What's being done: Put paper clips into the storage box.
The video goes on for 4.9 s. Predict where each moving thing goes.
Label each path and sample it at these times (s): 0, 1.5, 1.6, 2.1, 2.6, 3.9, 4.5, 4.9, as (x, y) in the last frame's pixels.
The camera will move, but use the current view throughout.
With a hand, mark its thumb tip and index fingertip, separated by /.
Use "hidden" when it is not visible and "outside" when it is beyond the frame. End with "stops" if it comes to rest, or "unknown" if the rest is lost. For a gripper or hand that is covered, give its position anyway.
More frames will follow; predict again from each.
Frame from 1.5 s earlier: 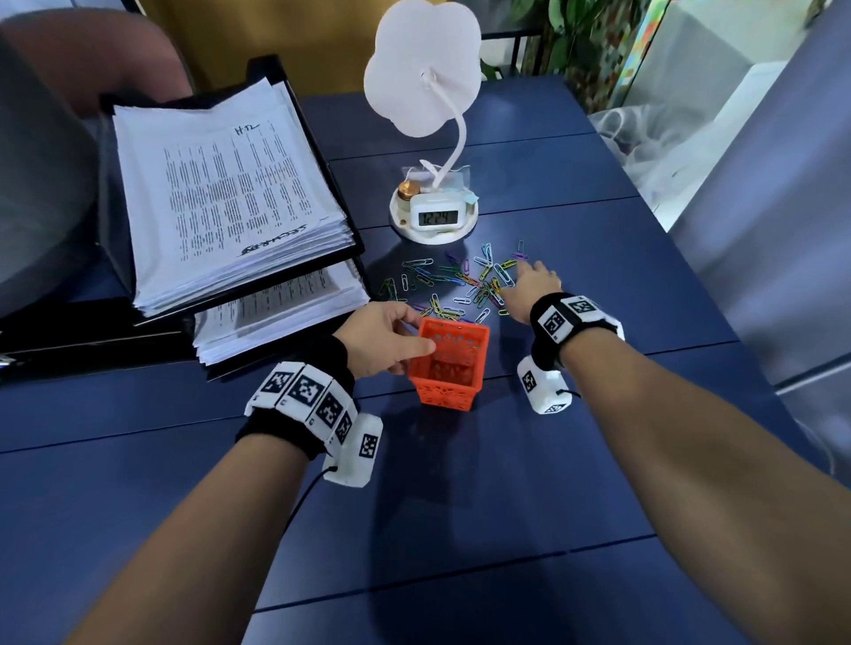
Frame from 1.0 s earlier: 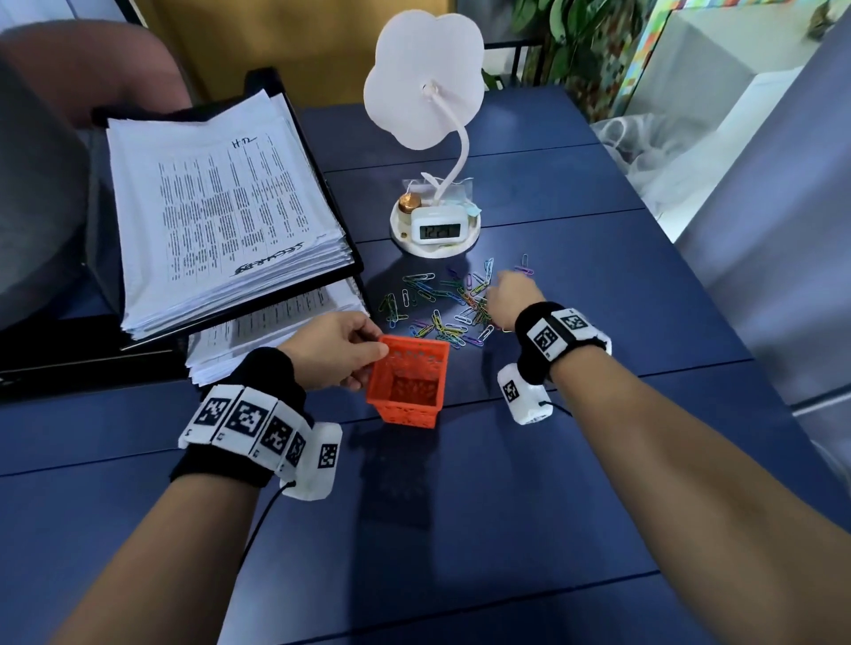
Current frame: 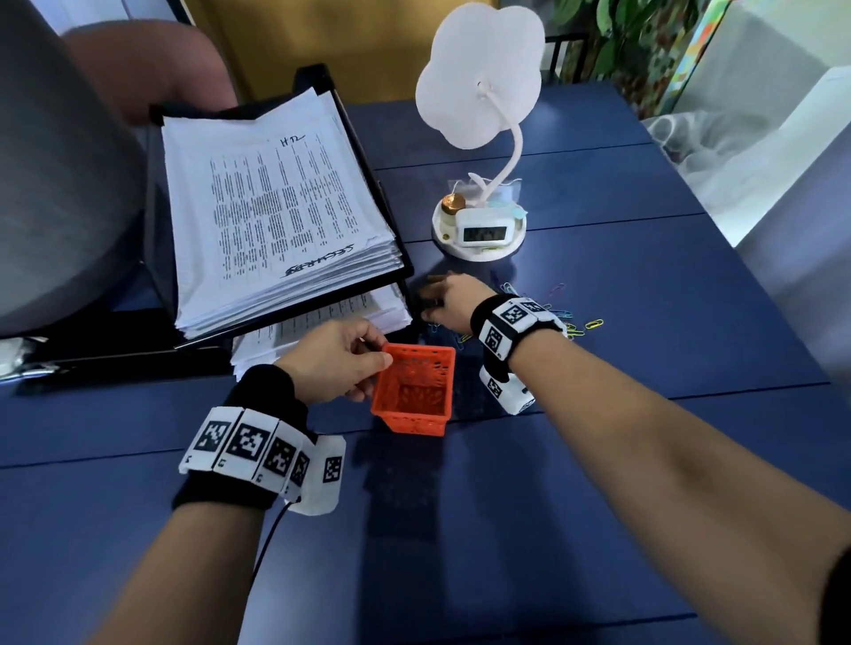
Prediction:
small orange plastic basket: (415, 388) (438, 388) (438, 390) (446, 391) (459, 387) (450, 383) stops
pile of colorful paper clips: (445, 327) (499, 334) (497, 336) (507, 345) hidden (499, 335) (503, 360) (503, 360)
left hand: (388, 355)/(387, 353) (411, 364)/(415, 354) (411, 363)/(415, 353) (413, 363)/(414, 352) (423, 363)/(423, 353) (415, 357)/(416, 348) (415, 370)/(416, 356) (415, 372)/(416, 354)
right hand: (425, 314)/(420, 295) (510, 363)/(519, 323) (518, 357)/(520, 336) (540, 340)/(532, 334) (480, 355)/(471, 336) (541, 364)/(534, 359) (484, 345)/(480, 325) (523, 374)/(548, 358)

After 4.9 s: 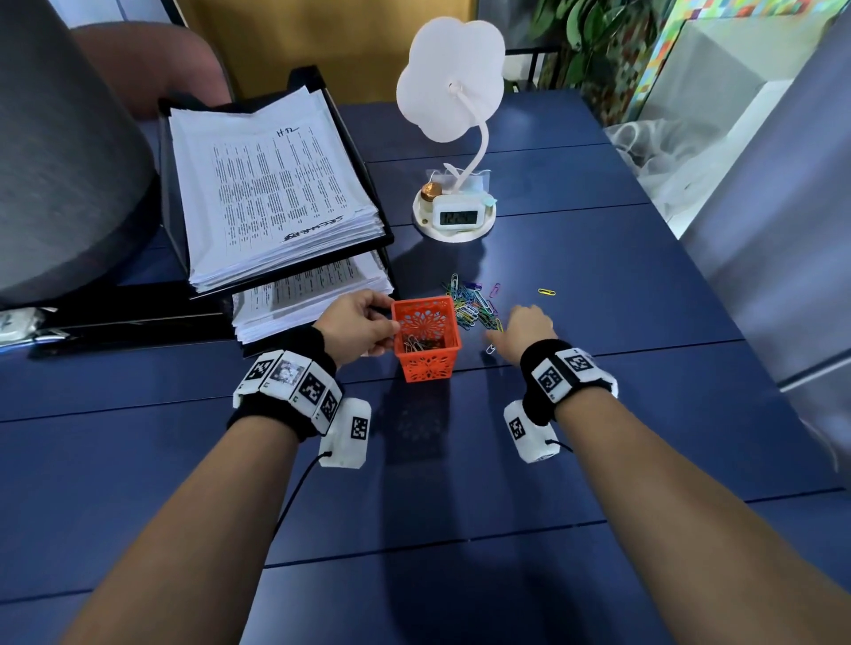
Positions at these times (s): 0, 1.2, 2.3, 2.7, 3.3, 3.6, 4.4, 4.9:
white paper clip: hidden hidden (502, 365) (492, 363) (478, 360) (478, 370) (501, 394) (501, 394)
right hand: (490, 334)/(512, 322) (486, 325)/(493, 317) (482, 291)/(468, 293) (483, 369)/(490, 352) (501, 365)/(487, 359) (491, 370)/(484, 368) (484, 319)/(472, 316) (475, 347)/(481, 343)

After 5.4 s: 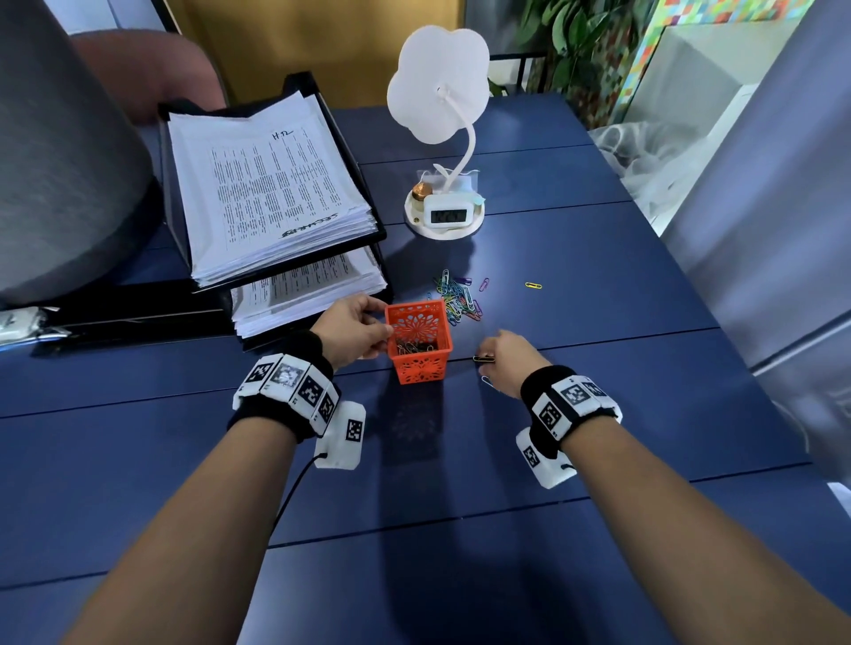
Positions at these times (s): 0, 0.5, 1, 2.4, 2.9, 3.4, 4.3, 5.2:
small orange plastic basket: (419, 340) (419, 342) (420, 341) (416, 324) (411, 330) (406, 331) (396, 332) (397, 333)
pile of colorful paper clips: (457, 295) (457, 295) (457, 295) (452, 281) (433, 290) stops
left hand: (389, 328)/(391, 311) (390, 328)/(390, 312) (391, 329)/(391, 312) (387, 309)/(391, 295) (381, 317)/(383, 304) (375, 318)/(378, 306) (366, 319)/(368, 305) (367, 322)/(370, 309)
right hand: (488, 370)/(480, 357) (506, 366)/(499, 364) (498, 360)/(492, 360) (471, 311)/(466, 304) (490, 316)/(481, 314) (451, 282)/(440, 276) (472, 319)/(461, 319) (432, 276)/(425, 272)

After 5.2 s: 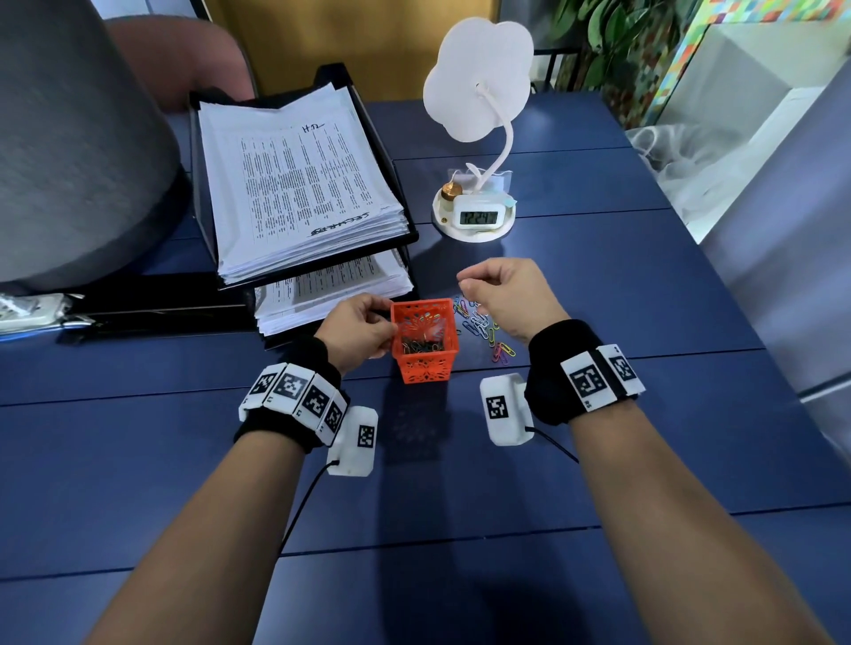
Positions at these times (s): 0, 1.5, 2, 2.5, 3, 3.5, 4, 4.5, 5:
small orange plastic basket: (424, 340) (421, 346) (422, 347) (425, 349) (431, 354) (431, 355) (432, 356) stops
left hand: (393, 327)/(397, 314) (389, 330)/(394, 317) (389, 335)/(393, 321) (392, 336)/(396, 320) (399, 338)/(400, 322) (399, 339)/(402, 324) (400, 339)/(401, 324) (404, 341)/(406, 326) (401, 347)/(406, 333)
right hand: (464, 283)/(457, 278) (457, 306)/(459, 293) (504, 329)/(490, 322) (515, 373)/(504, 370) (518, 365)/(509, 364) (485, 301)/(471, 299) (514, 374)/(504, 375) (522, 367)/(517, 361) (509, 375)/(508, 371)

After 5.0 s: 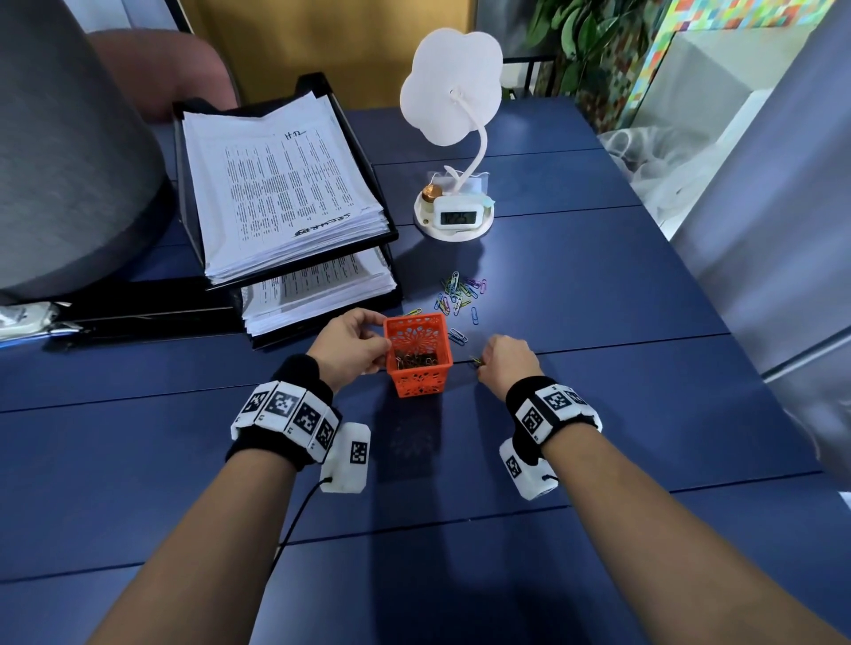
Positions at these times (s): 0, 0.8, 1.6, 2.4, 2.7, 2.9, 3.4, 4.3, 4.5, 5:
small orange plastic basket: (418, 354) (381, 342) (373, 336) (389, 332) (399, 334) (405, 335) (403, 335) (393, 340) stops
left hand: (385, 341)/(389, 327) (347, 335)/(348, 320) (340, 329)/(342, 314) (357, 323)/(359, 310) (366, 325)/(369, 310) (374, 325)/(376, 311) (372, 324)/(374, 310) (362, 331)/(363, 317) stops
right hand: (490, 366)/(489, 362) (435, 296)/(428, 303) (469, 334)/(461, 345) (491, 313)/(482, 317) (461, 289)/(457, 278) (432, 283)/(430, 276) (491, 314)/(483, 318) (459, 340)/(448, 340) (451, 345)/(446, 348) (449, 309)/(439, 303)

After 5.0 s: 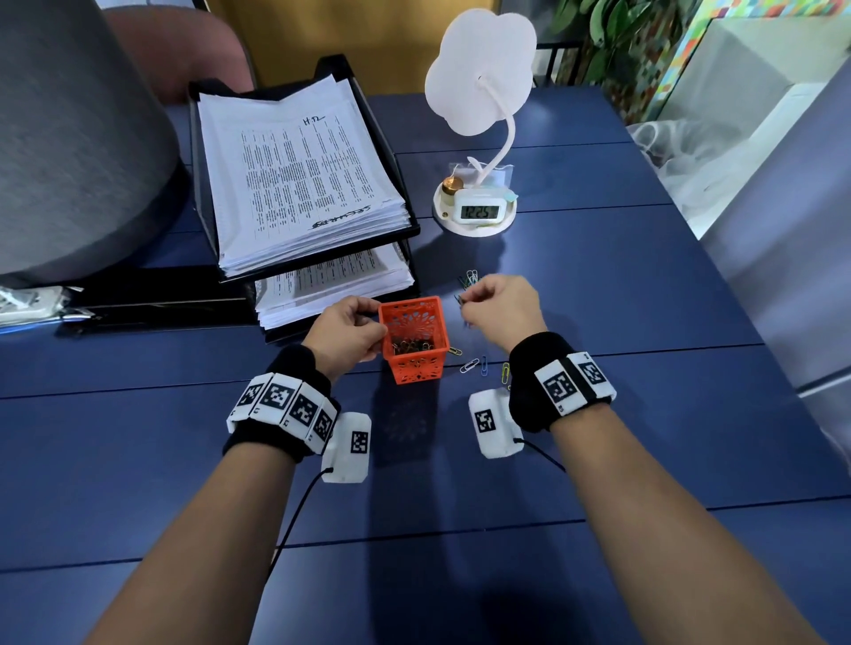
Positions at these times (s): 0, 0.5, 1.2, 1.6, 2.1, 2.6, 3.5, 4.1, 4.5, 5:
yellow paper clip: (505, 374) (505, 374) (467, 370) (479, 372) (495, 375) (495, 375) (476, 367) (476, 370) (437, 283) hidden
right hand: (470, 309)/(460, 303) (503, 327)/(487, 325) (475, 352)/(454, 343) (471, 367)/(461, 357) (494, 346)/(490, 347) (479, 320)/(471, 314) (489, 368)/(485, 367) (491, 370)/(488, 371) (439, 300)/(442, 293) (441, 315)/(433, 311)

